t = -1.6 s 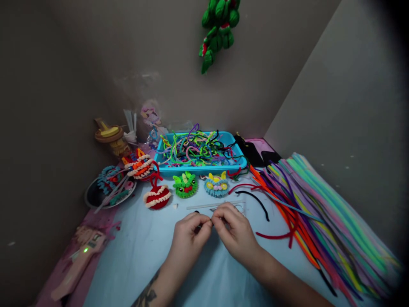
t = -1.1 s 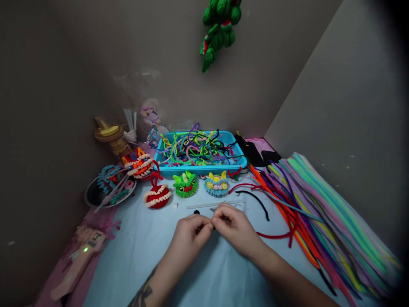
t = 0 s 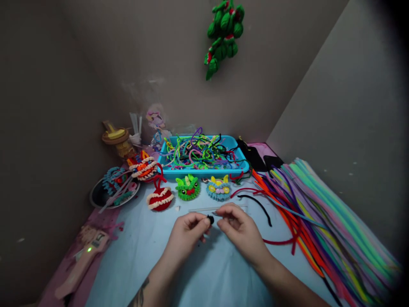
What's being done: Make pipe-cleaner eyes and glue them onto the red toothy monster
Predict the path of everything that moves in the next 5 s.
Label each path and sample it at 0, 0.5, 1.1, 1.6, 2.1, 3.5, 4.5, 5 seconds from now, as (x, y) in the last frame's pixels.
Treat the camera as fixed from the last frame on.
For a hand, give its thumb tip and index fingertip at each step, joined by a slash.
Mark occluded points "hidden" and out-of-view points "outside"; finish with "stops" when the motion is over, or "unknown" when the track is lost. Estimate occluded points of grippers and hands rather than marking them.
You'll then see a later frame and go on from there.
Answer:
black pipe-cleaner coil: (210, 219) (212, 220) (213, 216) (218, 210) (209, 225) hidden (206, 221) (206, 221)
left hand: (213, 219)/(210, 228) (213, 225)/(210, 218) (212, 222)/(208, 217) (188, 207)/(187, 202) (190, 210)/(192, 206) unknown
right hand: (218, 221)/(217, 215) (216, 219)/(218, 223) (215, 215)/(218, 222) (222, 211)/(218, 214) (216, 220)/(213, 223) unknown

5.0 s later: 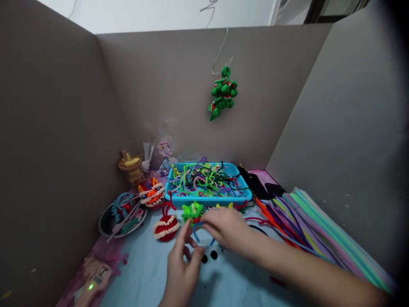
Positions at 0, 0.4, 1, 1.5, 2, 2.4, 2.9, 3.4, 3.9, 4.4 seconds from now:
blue pipe cleaner: (203, 245) (212, 242) (219, 248) (206, 253) (212, 254) (216, 259) (202, 244) (212, 252) (214, 252) (215, 255)
left hand: (198, 244)/(194, 225) (199, 245)/(201, 247) (207, 254)/(210, 257) (208, 258)/(208, 241) (212, 257)/(214, 255) (209, 258)/(213, 259) (200, 248)/(203, 247) (210, 254)/(214, 251) (212, 255)/(216, 257) (213, 256)/(217, 263)
right hand: (206, 221)/(202, 223) (224, 245)/(221, 251) (245, 242)/(241, 249) (230, 251)/(227, 258) (228, 255)/(223, 254) (225, 253)/(222, 255) (220, 255)/(217, 255) (219, 258)/(222, 244) (219, 255)/(217, 251) (220, 256)/(217, 256)

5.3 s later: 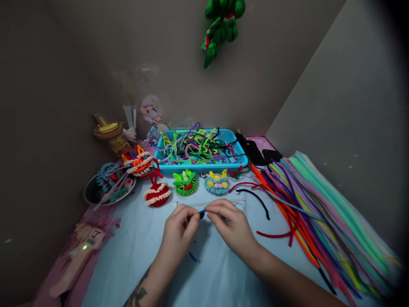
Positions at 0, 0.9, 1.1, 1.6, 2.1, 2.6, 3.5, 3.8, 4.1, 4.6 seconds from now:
black pipe-cleaner coil: (202, 215) (207, 220) (209, 222) (209, 216) (206, 214) (208, 223) (210, 217) (207, 214) (206, 216) (209, 219)
blue pipe cleaner: (202, 213) (206, 219) (208, 221) (207, 242) (210, 236) (207, 243) (205, 240) (210, 236) (205, 236) (204, 240)
left hand: (197, 214)/(199, 222) (202, 220)/(204, 227) (204, 222)/(207, 226) (206, 220)/(208, 226) (205, 217)/(204, 224) (206, 225)/(207, 232) (207, 222)/(208, 219) (207, 219)/(207, 221) (203, 220)/(204, 224) (205, 222)/(208, 222)
right hand: (211, 213)/(204, 211) (212, 216)/(208, 217) (212, 216)/(210, 223) (212, 211)/(214, 221) (209, 213)/(207, 215) (212, 219)/(211, 226) (213, 212)/(214, 219) (211, 211)/(213, 218) (212, 216)/(207, 212) (214, 214)/(211, 218)

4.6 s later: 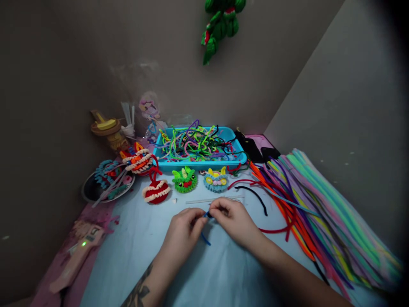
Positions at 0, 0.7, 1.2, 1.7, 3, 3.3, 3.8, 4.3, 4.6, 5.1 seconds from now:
blue pipe cleaner: (203, 235) (207, 237) (208, 235) (205, 233) (208, 230) (210, 229) (210, 230) (208, 231) (210, 228) (213, 228)
left hand: (204, 218)/(207, 219) (208, 219)/(210, 225) (205, 218)/(208, 224) (205, 217)/(207, 221) (204, 212)/(203, 218) (204, 210)/(203, 216) (208, 214)/(205, 214) (204, 212)/(202, 211) (205, 218)/(207, 222) (206, 216)/(207, 224)
right hand: (213, 210)/(210, 214) (212, 209)/(213, 213) (210, 208)/(213, 212) (213, 210)/(215, 214) (209, 215)/(210, 219) (208, 212)/(211, 217) (210, 209)/(212, 213) (211, 212)/(214, 218) (214, 218)/(211, 225) (212, 215)/(213, 222)

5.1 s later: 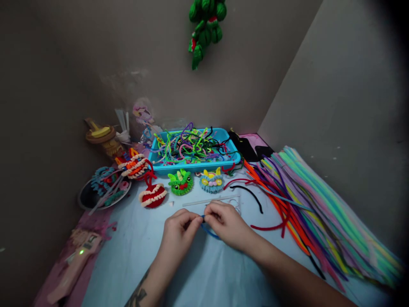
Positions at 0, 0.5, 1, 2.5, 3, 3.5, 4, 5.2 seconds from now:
black pipe-cleaner coil: (203, 218) (202, 217) (202, 218) (204, 219) (202, 217) (190, 206) (198, 211) (200, 216)
blue pipe cleaner: (208, 229) (206, 225) (207, 232) (208, 228) (207, 225) (205, 208) (210, 207) (207, 205)
left hand: (201, 218)/(202, 226) (200, 216)/(203, 222) (201, 215)/(199, 225) (201, 220)/(204, 219) (201, 217)/(203, 219) (190, 205)/(191, 209) (198, 208)/(199, 214) (201, 214)/(201, 222)
right hand: (207, 217)/(208, 223) (207, 215)/(207, 222) (202, 217)/(206, 218) (210, 218)/(208, 223) (208, 216)/(206, 220) (207, 207)/(205, 201) (204, 211)/(204, 211) (203, 212)/(206, 215)

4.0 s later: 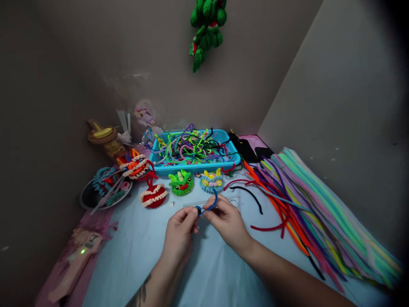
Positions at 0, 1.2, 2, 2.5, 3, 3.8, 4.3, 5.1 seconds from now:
left hand: (198, 208)/(199, 214) (202, 214)/(201, 222) (202, 216)/(202, 218) (203, 215)/(206, 219) (200, 216)/(200, 225) (198, 221)/(203, 218) (198, 218)/(185, 211) (200, 217)/(201, 223)
right hand: (205, 211)/(204, 211) (203, 212)/(207, 215) (203, 210)/(211, 215) (205, 208)/(208, 214) (204, 212)/(206, 215) (206, 211)/(206, 217) (208, 215)/(209, 221) (206, 213)/(207, 217)

